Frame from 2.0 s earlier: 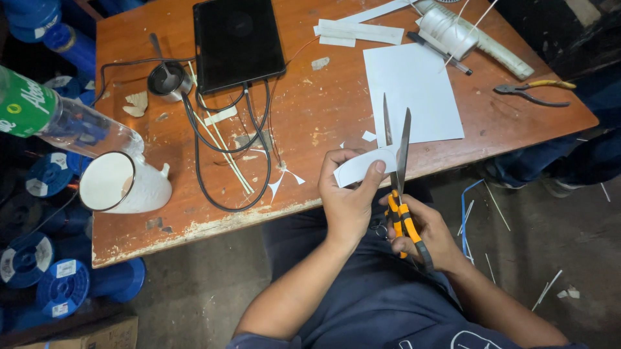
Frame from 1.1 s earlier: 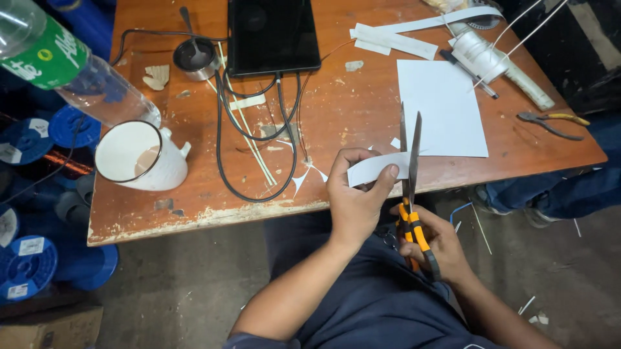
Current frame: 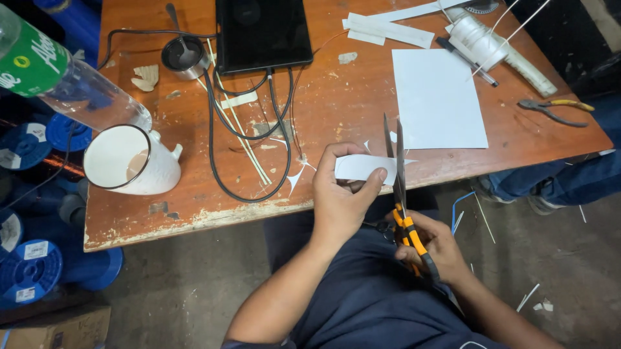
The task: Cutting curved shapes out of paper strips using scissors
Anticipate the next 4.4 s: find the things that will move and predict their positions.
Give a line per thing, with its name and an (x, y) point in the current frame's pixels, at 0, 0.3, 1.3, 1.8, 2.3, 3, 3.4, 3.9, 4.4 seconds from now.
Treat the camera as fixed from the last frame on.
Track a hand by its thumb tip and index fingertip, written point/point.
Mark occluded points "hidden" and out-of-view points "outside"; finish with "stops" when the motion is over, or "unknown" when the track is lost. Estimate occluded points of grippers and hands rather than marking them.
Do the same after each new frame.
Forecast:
orange and black scissors: (402, 200) (400, 203) (395, 205) (398, 204) (398, 206) (397, 208) stops
left hand: (382, 170)/(360, 153) (377, 169)/(359, 149) (369, 170)/(348, 145) (379, 176)/(354, 150) (379, 176)/(353, 144) (374, 177)/(350, 136) stops

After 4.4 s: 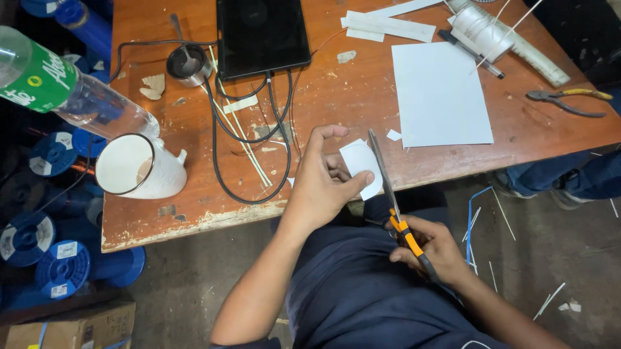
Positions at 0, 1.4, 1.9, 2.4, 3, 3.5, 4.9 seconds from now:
small white paper piece: (363, 167) (384, 184) (381, 183) (377, 184) (374, 182) (373, 183) (366, 184)
left hand: (367, 177)/(347, 137) (387, 174)/(383, 170) (383, 172)/(378, 168) (380, 173)/(378, 168) (379, 169)/(382, 168) (376, 167)/(380, 168) (370, 173)/(372, 174)

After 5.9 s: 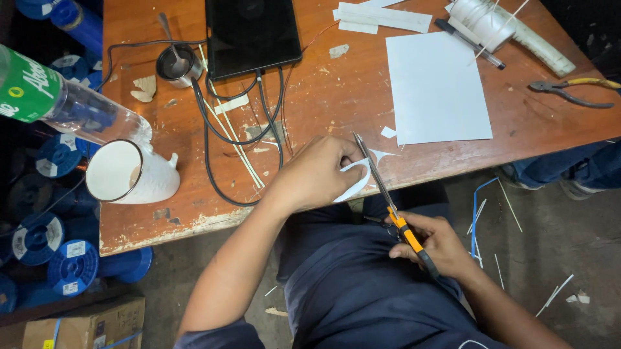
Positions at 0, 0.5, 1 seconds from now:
orange and black scissors: (392, 207) (418, 189) (403, 114)
small white paper piece: (356, 180) (352, 174) (345, 144)
left hand: (362, 171)/(360, 172) (356, 165)/(359, 161) (349, 131)/(346, 117)
right hand: (390, 254)/(388, 220) (405, 241)/(412, 199) (442, 139)/(424, 109)

